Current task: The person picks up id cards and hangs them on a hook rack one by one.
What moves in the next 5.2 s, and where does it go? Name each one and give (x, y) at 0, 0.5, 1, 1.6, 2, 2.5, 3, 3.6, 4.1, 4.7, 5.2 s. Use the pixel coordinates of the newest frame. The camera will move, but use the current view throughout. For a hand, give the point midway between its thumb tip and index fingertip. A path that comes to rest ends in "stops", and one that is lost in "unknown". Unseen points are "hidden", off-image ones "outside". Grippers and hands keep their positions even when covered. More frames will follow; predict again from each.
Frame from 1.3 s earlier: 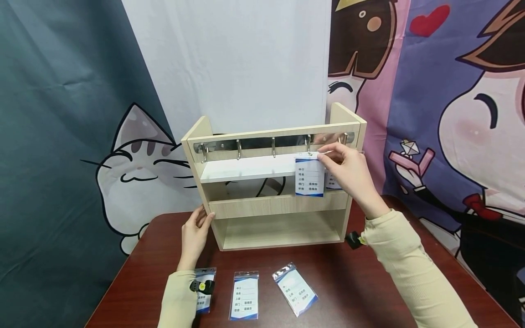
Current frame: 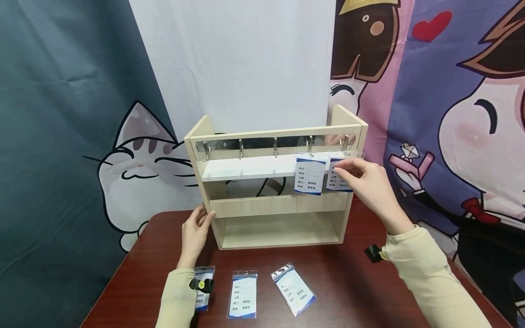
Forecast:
right hand: (334, 168) (331, 184) (326, 196) (322, 206) (319, 215) (319, 225) (317, 235) (311, 245) (310, 251) (305, 256) (303, 264)

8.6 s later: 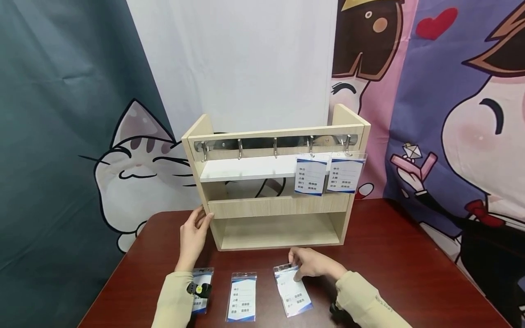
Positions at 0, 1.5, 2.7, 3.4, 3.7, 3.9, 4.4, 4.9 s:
blue and white ID card: (293, 290) (297, 286) (295, 282) (295, 278) (295, 273) (294, 272) (297, 266) (298, 259)
right hand: (294, 276) (297, 268) (298, 264) (299, 261) (298, 256) (298, 254) (302, 249) (301, 243)

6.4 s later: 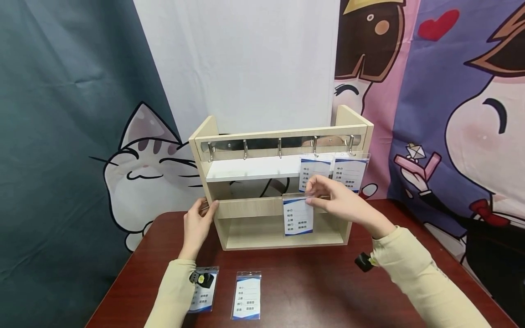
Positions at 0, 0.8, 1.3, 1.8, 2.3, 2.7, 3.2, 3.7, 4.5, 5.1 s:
blue and white ID card: (298, 214) (291, 193) (286, 182) (283, 179) (283, 181) (283, 183) (284, 184) (282, 182) (281, 179) (282, 178)
right hand: (306, 199) (300, 177) (294, 163) (290, 157) (289, 156) (288, 156) stops

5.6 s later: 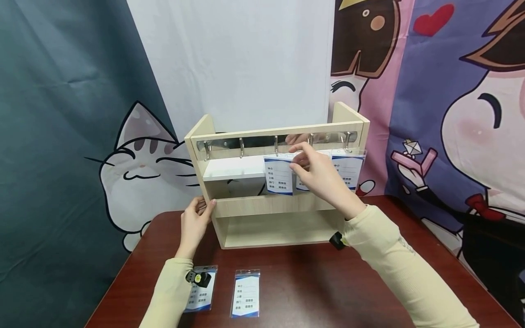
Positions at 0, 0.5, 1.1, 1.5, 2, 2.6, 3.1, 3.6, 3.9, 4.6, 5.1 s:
right hand: (289, 159) (293, 170) (278, 200) (270, 214) (264, 228) (260, 241) (256, 256) (256, 263) (256, 268) (254, 278) (253, 283)

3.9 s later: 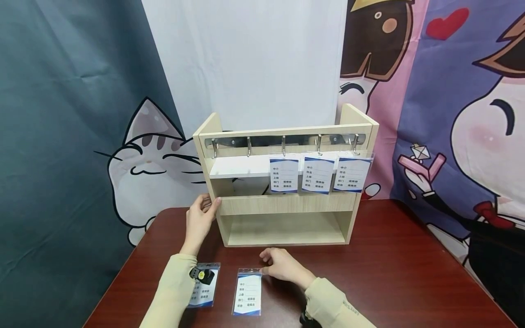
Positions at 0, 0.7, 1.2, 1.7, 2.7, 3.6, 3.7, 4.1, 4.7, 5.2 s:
blue and white ID card: (248, 292) (248, 292) (248, 292) (248, 301) (248, 298) (249, 291) (249, 290) (251, 282) (253, 276) (256, 258)
right hand: (259, 267) (256, 277) (256, 282) (258, 289) (258, 285) (259, 279) (259, 278) (258, 272) (258, 265) (261, 246)

